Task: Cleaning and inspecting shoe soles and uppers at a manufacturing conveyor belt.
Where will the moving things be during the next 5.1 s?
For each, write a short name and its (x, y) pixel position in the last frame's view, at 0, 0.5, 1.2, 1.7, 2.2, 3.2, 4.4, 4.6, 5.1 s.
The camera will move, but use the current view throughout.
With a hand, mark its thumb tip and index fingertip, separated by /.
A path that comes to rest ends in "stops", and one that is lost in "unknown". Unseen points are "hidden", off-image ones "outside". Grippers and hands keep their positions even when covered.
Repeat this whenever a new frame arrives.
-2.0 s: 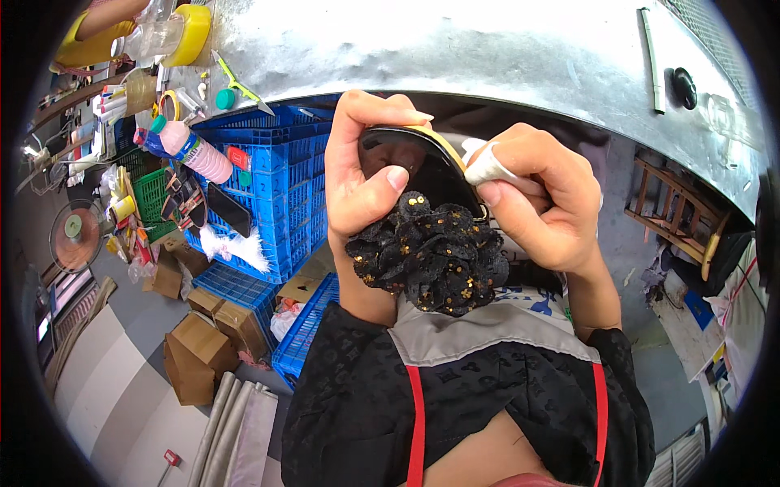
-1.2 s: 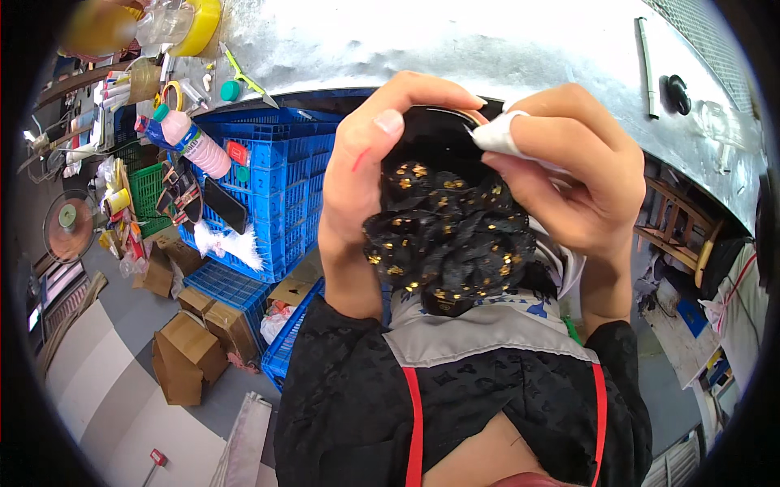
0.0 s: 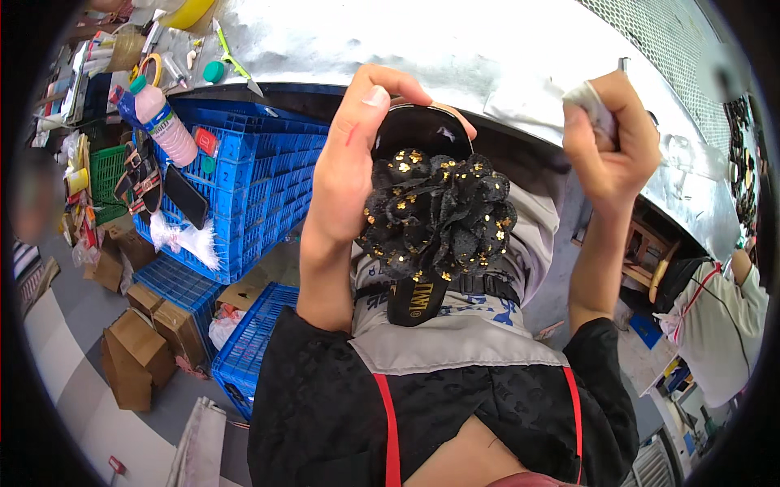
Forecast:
black sandal with gold-flecked flower: (433, 217) (408, 204) (395, 198) (377, 205) (380, 217) (392, 228) (377, 198) (395, 217) (380, 228)
white cleaning cloth: (587, 107) (670, 221) (668, 213) (686, 216) (409, 145) (400, 137) (484, 159) (433, 171) (433, 172)
clear plastic bottle: (685, 158) (685, 158) (706, 166) (689, 142) stops
left hand: (377, 85)/(423, 96) (360, 94)/(386, 89) (365, 96)/(378, 88) (344, 104)/(358, 91) (362, 109)/(380, 103) (371, 125)/(380, 121) (312, 85)/(339, 77) (336, 101)/(362, 91) (333, 116)/(348, 117)
right hand: (569, 112)/(575, 101) (719, 170)/(736, 188) (722, 190)/(722, 187) (722, 155)/(739, 159) (451, 178)/(420, 153) (449, 185)/(411, 156) (494, 190)/(475, 159) (466, 198)/(437, 173) (466, 217)/(445, 179)

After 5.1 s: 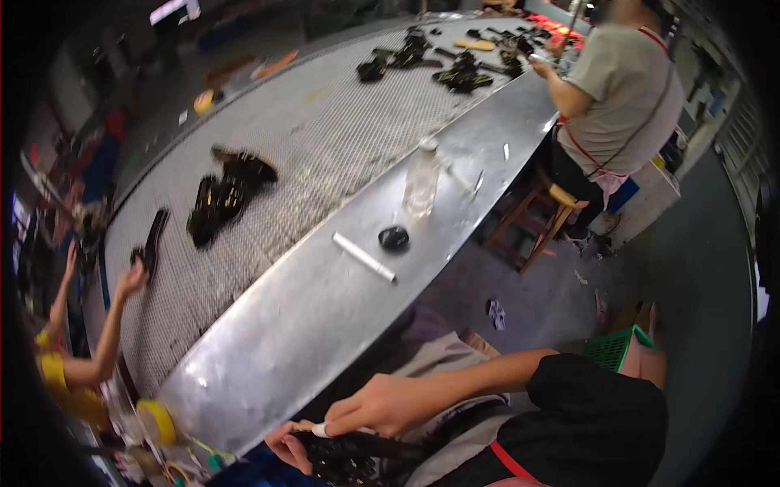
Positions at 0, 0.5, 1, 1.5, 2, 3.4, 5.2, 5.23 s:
black sandal with gold-flecked flower: (360, 457) (358, 428) (362, 425) (363, 417) (341, 414) (301, 411) (376, 414) (375, 415)
white cleaning cloth: (321, 430) (312, 399) (337, 391) (344, 382) (340, 346) (258, 471) (418, 391) (414, 394)
left hand: (280, 432)/(287, 426) (291, 409)/(289, 402) (303, 401)/(307, 396) (306, 392)/(308, 386) (286, 389)/(291, 386) (277, 455)/(287, 445) (308, 411)/(315, 401) (308, 411)/(316, 403)
right hand: (363, 426)/(326, 429) (359, 397)/(323, 405) (386, 381)/(345, 395) (386, 369)/(347, 384) (351, 419)/(289, 329) outside/(275, 428) (447, 392)/(429, 407) (443, 393)/(422, 407)

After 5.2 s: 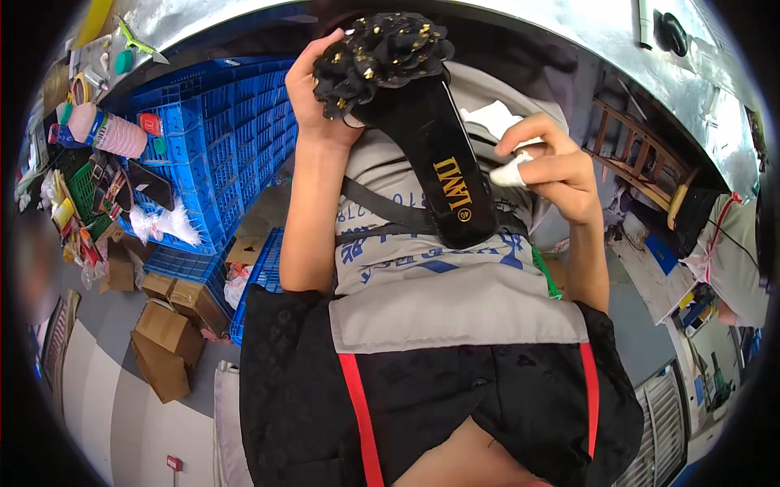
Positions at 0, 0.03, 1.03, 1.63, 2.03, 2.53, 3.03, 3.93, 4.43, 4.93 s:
black sandal with gold-flecked flower: (414, 116) (414, 116) (427, 109) (425, 103) (429, 114) (414, 116) (405, 114) (335, 40) hidden hidden
white cleaning cloth: (506, 149) (502, 149) (433, 149) (441, 115) (494, 149) (527, 215) (528, 194) (603, 157) (709, 61) hidden
left hand: (317, 36)/(348, 27) (318, 37)/(349, 30) (350, 35)/(366, 31) (349, 36)/(368, 35) (341, 33)/(365, 30) (323, 41)/(350, 28) (323, 41)/(355, 26) outside unknown
right hand: (526, 188)/(503, 186) (525, 186)/(501, 180) (473, 179)/(443, 157) (476, 146)/(440, 130) (528, 169)/(493, 150) (522, 273)/(507, 265) (525, 240)/(517, 227) (595, 170)/(616, 152) unknown

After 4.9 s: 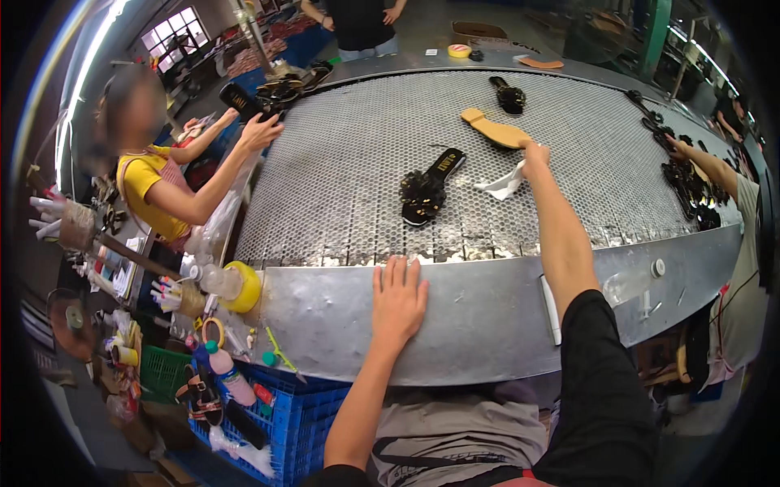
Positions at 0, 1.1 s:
white cleaning cloth: (503, 184) (489, 371)
black sandal with tan sole: (496, 129) (454, 459)
left hand: (425, 283)/(415, 261) (439, 413)/(469, 381)
right hand: (520, 138)/(530, 143) (482, 386)/(481, 368)

